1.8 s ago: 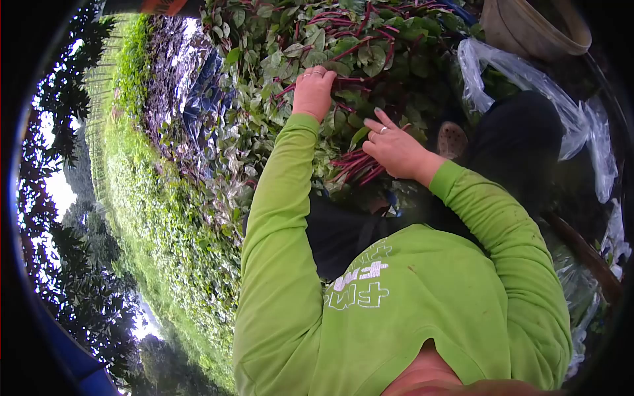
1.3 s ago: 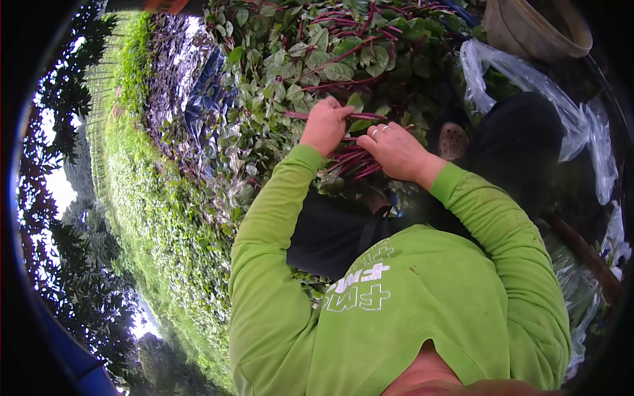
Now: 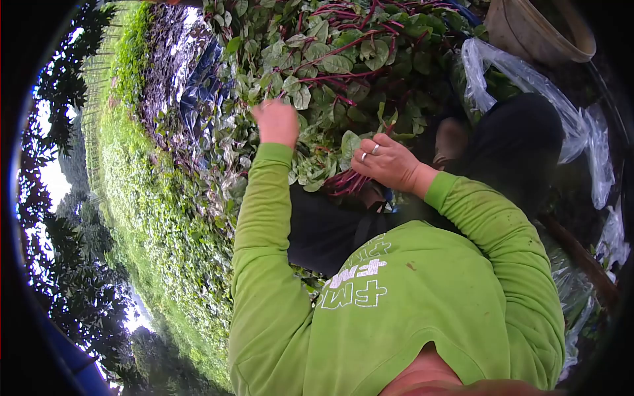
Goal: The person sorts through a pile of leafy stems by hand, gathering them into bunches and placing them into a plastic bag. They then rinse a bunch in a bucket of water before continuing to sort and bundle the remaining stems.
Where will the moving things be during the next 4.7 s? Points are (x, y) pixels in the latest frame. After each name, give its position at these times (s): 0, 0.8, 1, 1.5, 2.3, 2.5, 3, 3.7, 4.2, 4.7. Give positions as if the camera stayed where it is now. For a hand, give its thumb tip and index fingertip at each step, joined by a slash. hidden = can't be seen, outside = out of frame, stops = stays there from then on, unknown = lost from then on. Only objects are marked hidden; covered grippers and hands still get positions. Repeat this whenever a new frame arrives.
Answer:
bunch of red-stemmed leafy greens: (347, 176) (356, 158) (362, 148) (358, 141) (370, 135) (377, 121) (366, 112) (352, 164) (351, 163) (346, 159)
left hand: (289, 120)/(292, 114) (353, 88)/(355, 76) (362, 79)/(360, 77) (368, 52)/(358, 47) (370, 36)/(362, 30) (366, 50)/(360, 47) (343, 94)/(344, 87) (332, 128)/(334, 123) (314, 90)/(321, 86) (329, 139)/(340, 124)
right hand: (367, 168)/(362, 163) (374, 149)/(372, 145) (380, 138)/(378, 131) (379, 134)/(376, 129) (391, 132)/(390, 129) (401, 109)/(400, 105) (391, 101)/(387, 96) (372, 150)/(369, 148) (372, 154)/(369, 149) (365, 149)/(363, 144)

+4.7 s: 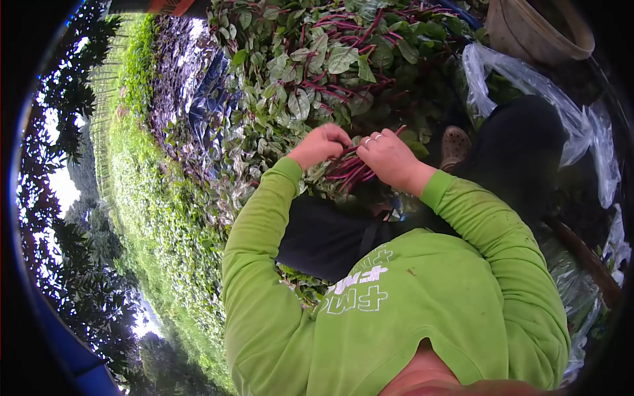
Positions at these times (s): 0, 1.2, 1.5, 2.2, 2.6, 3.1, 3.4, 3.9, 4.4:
bunch of red-stemmed leafy greens: (352, 169) (360, 161) (372, 173) (401, 187) (379, 175) (379, 179) (378, 183) (372, 185) (367, 181)
left hand: (335, 150)/(346, 135) (385, 110)/(382, 112) (405, 147)/(367, 98) (402, 190)/(406, 140) (382, 124)/(372, 124) (389, 128)/(394, 135) (386, 115)/(384, 110) (406, 126)/(394, 137) (282, 88)/(262, 85)
right hand: (370, 159)/(368, 154) (382, 145)/(369, 130) (390, 145)/(383, 132) (412, 183)/(405, 168) (397, 163)/(395, 160) (392, 168)/(388, 162) (390, 173)/(389, 169) (382, 171)/(381, 166) (379, 168)/(380, 166)

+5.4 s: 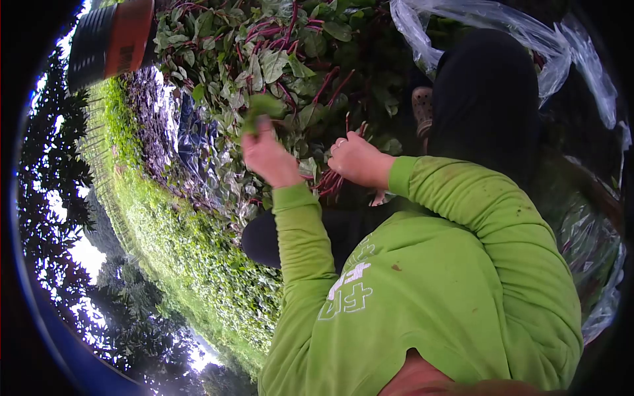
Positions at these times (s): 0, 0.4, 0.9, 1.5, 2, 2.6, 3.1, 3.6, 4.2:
bunch of red-stemmed leafy greens: (330, 180) (342, 168) (338, 167) (345, 152) (336, 172) (346, 183) (354, 183) (348, 182) (347, 182)
left hand: (263, 116)/(260, 115) (335, 103)/(314, 87) (319, 100)/(321, 85) (334, 132)/(318, 107) (336, 146)/(346, 118) (266, 133)/(269, 131) (337, 125)/(327, 120) (341, 165)/(346, 156) (318, 127)/(326, 113)
right hand: (343, 167)/(343, 163) (353, 151)/(346, 146) (353, 154)/(347, 148) (352, 138)/(344, 126) (355, 166)/(345, 160) (362, 175)/(359, 171) (368, 174)/(366, 167) (358, 171)/(355, 165) (370, 169)/(350, 162)

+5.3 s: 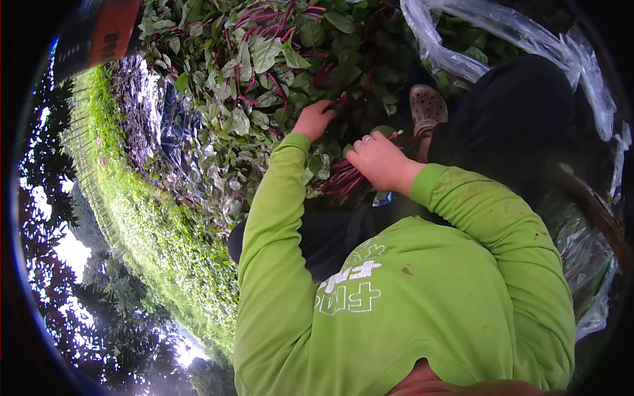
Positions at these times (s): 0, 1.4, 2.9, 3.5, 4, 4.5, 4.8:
left hand: (334, 115)/(333, 104) (322, 100)/(341, 129) (349, 135)/(356, 135) (342, 105)/(340, 95) (330, 92)/(335, 82) (329, 140)/(342, 145) (329, 137)/(343, 149)
right hand: (373, 170)/(358, 157) (363, 169)/(352, 152) (355, 167)/(353, 162) (365, 174)/(344, 164) (375, 174)/(347, 162) (370, 173)/(345, 153) (374, 173)/(342, 150)

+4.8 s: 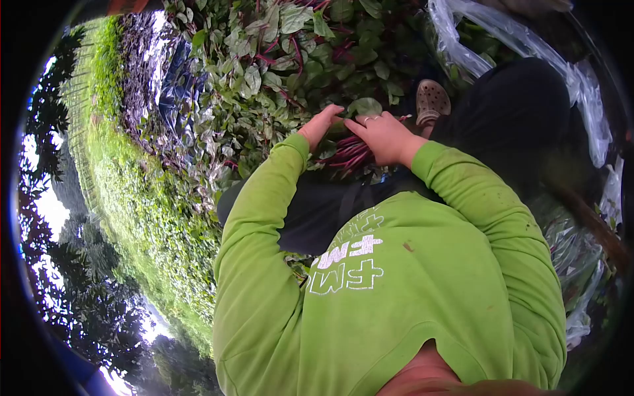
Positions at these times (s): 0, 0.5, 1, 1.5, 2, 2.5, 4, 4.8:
bunch of red-stemmed leafy greens: (349, 150) (338, 97) (327, 38) outside hidden hidden hidden hidden
clear plastic bag: (497, 39) (497, 39) (497, 39) (497, 39) (497, 39) (497, 39) (497, 39) (527, 57)
left hand: (341, 104)/(349, 122) (310, 77)/(313, 58) (294, 4)/outside (229, 106)/(202, 92) (431, 12)/outside unknown
right hand: (377, 147)/(350, 120) (379, 86)/(340, 56) (381, 12)/outside unknown

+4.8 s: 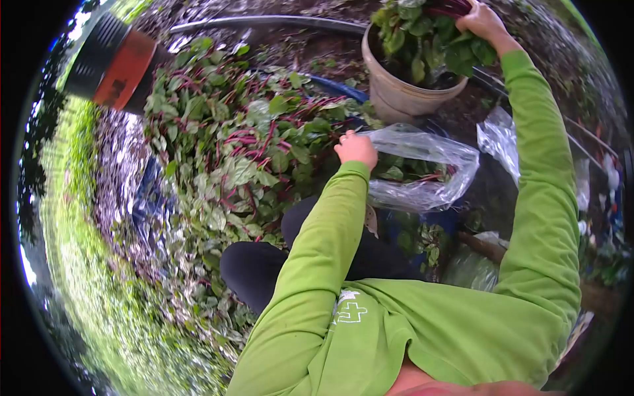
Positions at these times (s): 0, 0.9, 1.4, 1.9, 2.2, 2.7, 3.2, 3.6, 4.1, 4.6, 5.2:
bunch of red-stemmed leafy greens: (428, 35) (384, 97) (380, 154) (397, 152) (389, 142) (383, 174) (391, 145) (393, 148) (407, 174) (407, 174) (418, 147)
clear plastic bag: (416, 169) (403, 180) (417, 172) (407, 182) (404, 174) (405, 182) (403, 167) (404, 164) (411, 181) (405, 177) (427, 156)
left hand: (371, 150)/(364, 142) (356, 137)/(354, 125) (355, 123)/(360, 112) (363, 140)/(374, 121) (358, 142)/(368, 123) (362, 156)/(355, 124) (358, 138)/(355, 107) (364, 130)/(364, 95) (362, 133)/(349, 126) (355, 124)/(360, 124) (374, 94)/(378, 101)
right hand: (462, 24)/(462, 4) (429, 113)/(426, 94) (407, 196)/(409, 172) (435, 190)/(439, 168) (413, 191)/(416, 157) (408, 222)/(398, 206) (423, 181)/(421, 165) (413, 185)/(405, 163) (436, 196)/(436, 177) (426, 214)/(460, 190) (498, 162)/(496, 165)

